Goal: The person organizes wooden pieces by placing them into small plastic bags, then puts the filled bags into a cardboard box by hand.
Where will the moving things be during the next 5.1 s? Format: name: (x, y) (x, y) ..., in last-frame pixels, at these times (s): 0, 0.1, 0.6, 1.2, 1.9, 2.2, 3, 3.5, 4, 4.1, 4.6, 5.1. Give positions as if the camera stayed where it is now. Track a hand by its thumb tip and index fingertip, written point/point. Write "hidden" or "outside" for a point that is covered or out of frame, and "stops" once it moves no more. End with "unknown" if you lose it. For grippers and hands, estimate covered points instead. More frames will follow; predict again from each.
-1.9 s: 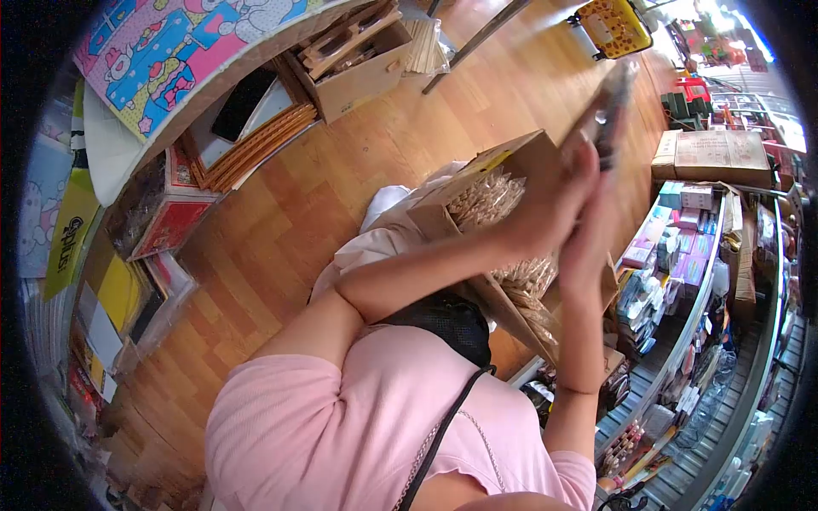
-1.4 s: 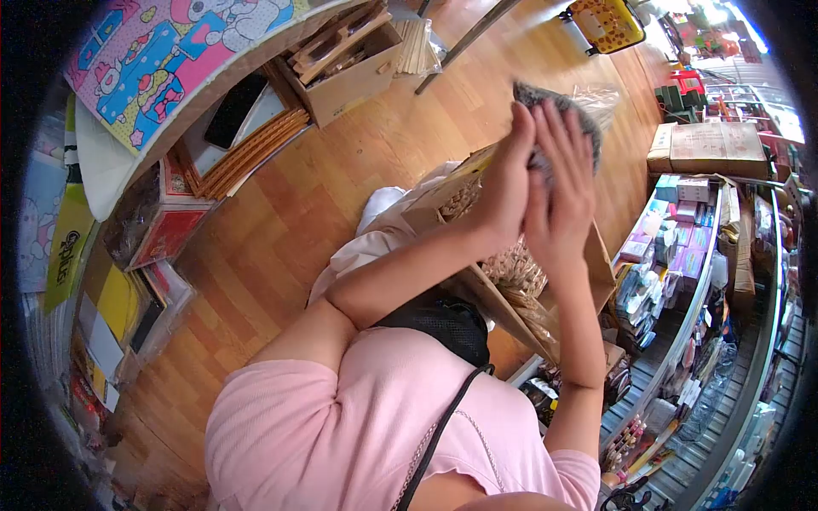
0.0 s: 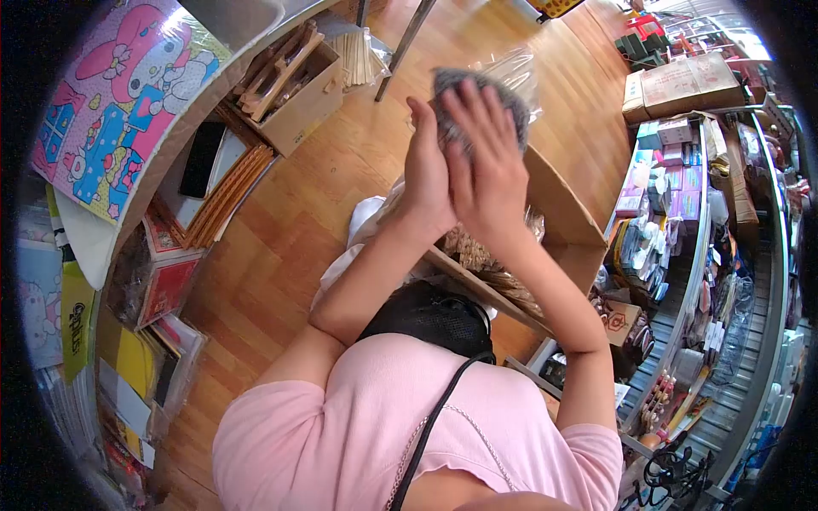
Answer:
gray cleaning cloth: (481, 109) (478, 111) (481, 109) (486, 102) (511, 69) (588, 113) (620, 177) (673, 207) (654, 284) (652, 291) (645, 294) (638, 297)
clear bag of wooden sticks: (501, 84) (506, 81) (506, 80) (518, 80) (474, 120) (414, 68) (351, 51) (361, 59) stops
clear bag of thin wooden sticks: hidden hidden hidden hidden hidden hidden hidden hidden hidden hidden (473, 219) (498, 183)
left hand: (412, 102)/(466, 94) (414, 101)/(469, 92) (419, 101)/(467, 94) (421, 88)/(481, 86) (425, 87)/(474, 87) (350, 54)/(402, 51) (380, 55)/(350, 36) (415, 42)/(415, 33) (508, 206)/(505, 194) (499, 201)/(497, 189) (489, 199)/(487, 193) (511, 145)/(496, 137)
right hand: (453, 145)/(453, 99) (456, 151)/(443, 107) (457, 154)/(454, 100) (476, 143)/(470, 90) (511, 84)/(508, 50) (627, 104)/(608, 92) (662, 180)/(634, 152) (709, 229)/(696, 184) (689, 305)/(682, 273) (685, 313)/(679, 281) unknown

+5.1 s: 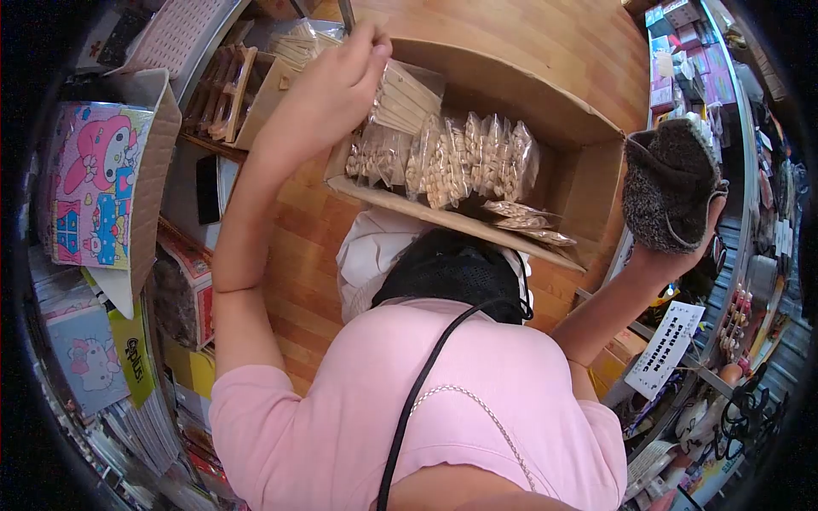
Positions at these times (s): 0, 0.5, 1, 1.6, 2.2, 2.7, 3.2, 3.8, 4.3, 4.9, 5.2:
gray cleaning cloth: (670, 185) (662, 178) (650, 147) (447, 4) (376, 29) (389, 24) (421, 10) (457, 25) (372, 26) (393, 10) (369, 46)
clear bag of thin wooden sticks: (404, 97) (407, 94) (352, 49) (400, 63) (399, 28) (407, 22) (400, 41) (404, 77) (364, 12) (389, 41) (364, 15)
left hand: (390, 54)/(380, 55) (411, 90)/(383, 62) (273, 51)/(289, 37) (345, 46)/(404, 22) (307, 57)/(367, 26) (318, 54)/(378, 25) (334, 59)/(389, 39) (347, 55)/(406, 45) (296, 61)/(346, 20) (347, 49)/(396, 19) (332, 44)/(388, 11)
right hand: (719, 203)/(700, 161) (714, 190)/(690, 147) (706, 157)/(680, 113) (410, 33)/(400, 5) (339, 77)/(319, 48) (339, 66)/(334, 47) (349, 52)/(364, 48) (422, 0)/(447, 12) (341, 90)/(314, 46) outside (365, 50)/outside

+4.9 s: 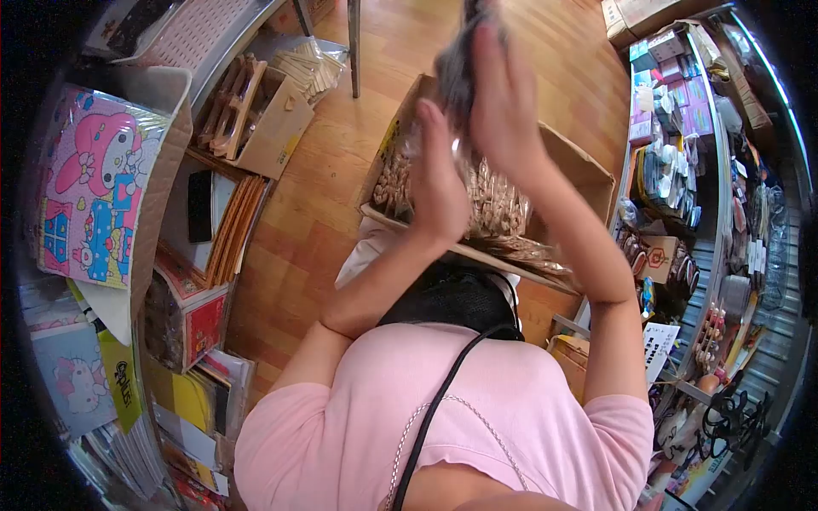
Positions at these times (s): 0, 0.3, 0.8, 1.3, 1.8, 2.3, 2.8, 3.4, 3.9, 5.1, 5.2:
gray cleaning cloth: (460, 64) (436, 97) (460, 97) (487, 59) (489, 42) (519, 29) (551, 99) (553, 169) (536, 177) (521, 125) (547, 110)
clear bag of thin wooden sticks: (455, 96) (430, 61) (476, 80) (458, 130) (465, 119) (475, 118) (548, 162) (506, 72) (535, 79) (509, 56) (486, 59)
left hand: (425, 100)/(455, 70) (404, 87)/(445, 58) (406, 110)/(445, 91) (417, 104)/(453, 88) (421, 111)/(450, 85) (412, 113)/(454, 89) (495, 243)/(536, 195) (392, 113)/(400, 66) (543, 195)/(504, 130) (558, 158)/(561, 112) (555, 142)/(561, 88)
right hand: (481, 34)/(460, 32) (434, 101)/(447, 45) (451, 134)/(402, 114) (466, 83)/(443, 59) (492, 62)/(461, 31) (519, 15)/(508, 17) (606, 66)/(504, 85) (563, 97)/(543, 93) (582, 111)/(555, 104) (583, 124)/(559, 99) (574, 130)/(548, 109)

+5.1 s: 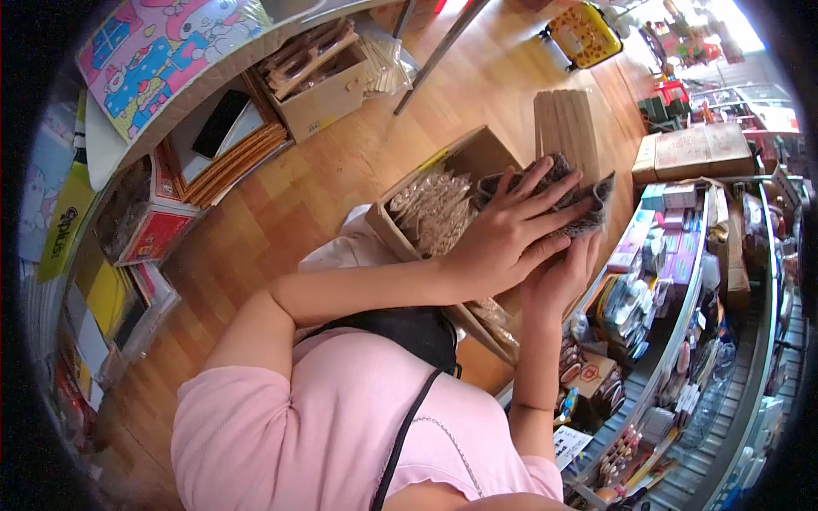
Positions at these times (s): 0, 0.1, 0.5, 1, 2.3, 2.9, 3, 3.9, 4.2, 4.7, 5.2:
gray cleaning cloth: (552, 201) (578, 198) (574, 117) (540, 83) (582, 175) (569, 192) (590, 174) (544, 177) (552, 69) (584, 136) (415, 62)
clear bag of thin wooden sticks: (566, 147) (550, 140) (546, 164) (530, 172) (545, 142) (532, 139) (536, 144) (530, 140) (519, 185) (527, 166) (481, 170)
left hand: (568, 238)/(585, 204) (572, 224)/(595, 187) (559, 157)/(581, 129) (534, 107)/(556, 74) (568, 210)/(581, 163) (582, 225)/(599, 182) (589, 185)/(607, 141) (578, 215)/(605, 165) (551, 85)/(561, 41) (586, 163)/(613, 131) outside/(423, 7)
right hand: (595, 222)/(585, 196) (587, 222)/(574, 199) (573, 215)/(564, 193) (570, 232)/(559, 217) (579, 235)/(565, 212) (571, 234)/(562, 199) (553, 231)/(554, 194) (556, 232)/(550, 195) (536, 241)/(535, 202) (565, 225)/(544, 214) (557, 224)/(538, 232)

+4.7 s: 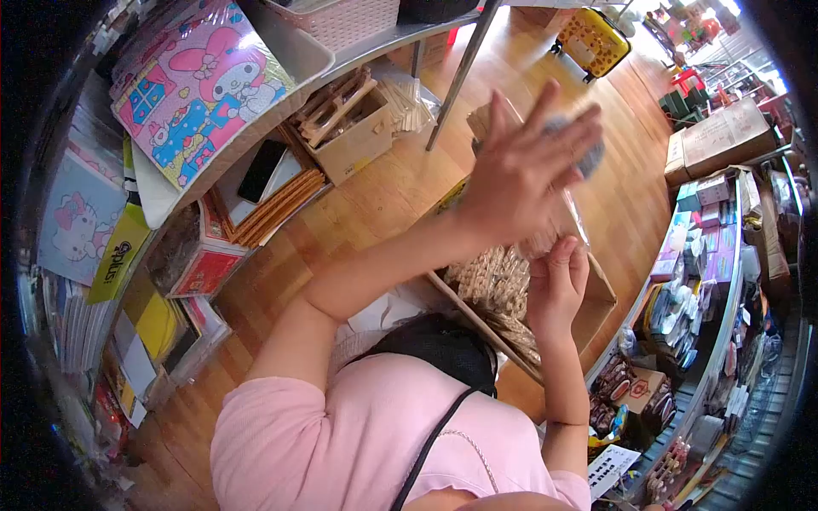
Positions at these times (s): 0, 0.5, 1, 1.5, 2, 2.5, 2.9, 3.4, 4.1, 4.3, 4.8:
gray cleaning cloth: (573, 147) (422, 104) (406, 180) (371, 139) (393, 161) (446, 139) (390, 179) (359, 184) (438, 198) (437, 220) (429, 221)
clear bag of thin wooden sticks: (530, 185) (492, 195) (475, 147) (416, 98) (403, 101) (430, 113) stops
clear bag of wide wooden sticks: hidden hidden hidden hidden hidden hidden hidden (485, 247) (540, 211) (531, 197) (520, 206)
left hand: (577, 172)/(599, 136) (388, 39)/(420, 52) (439, 138)/(435, 127) (413, 113)/(415, 94) (419, 117)/(406, 103) (450, 96)/(444, 95) (381, 128)/(384, 131) (341, 129)/(344, 128) (447, 158)/(436, 151) (495, 187)/(472, 189) (487, 170)/(473, 166)
right hand: (572, 235)/(551, 228) (567, 235)/(550, 246) (575, 211)/(565, 188) (597, 212)/(578, 193) (603, 215)/(585, 200) (555, 220)/(551, 204) (488, 250)/(493, 229) (493, 247)/(497, 233) (618, 218)/(608, 214) (595, 221)/(589, 213) (569, 229)/(568, 214)

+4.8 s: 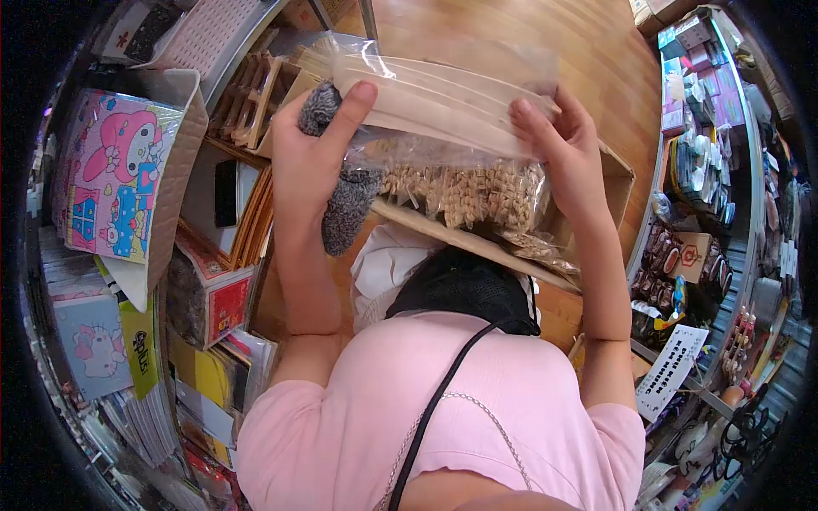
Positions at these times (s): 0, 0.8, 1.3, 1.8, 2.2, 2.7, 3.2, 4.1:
gray cleaning cloth: (340, 172) (305, 51) (470, 132) (470, 128) (367, 85) (450, 52) (464, 31) (459, 24)
clear bag of wide wooden sticks: (445, 102) (421, 122) (492, 110) (503, 111) (494, 76) (491, 112) (491, 112) (480, 105)
left hand: (370, 83)/(365, 87) (244, 59)/(286, 37) (451, 78)/(450, 62) (468, 88)/(467, 82) (370, 80)/(342, 46) (449, 57)/(442, 22) (462, 49)/(471, 5) (447, 46)/(452, 5)
right hand: (524, 103)/(519, 86) (496, 117)/(447, 118) (544, 82)/(485, 76) (562, 86)/(495, 75) (556, 91)/(525, 87) (539, 116)/(509, 98) (539, 119)/(505, 89) (531, 111)/(501, 86)

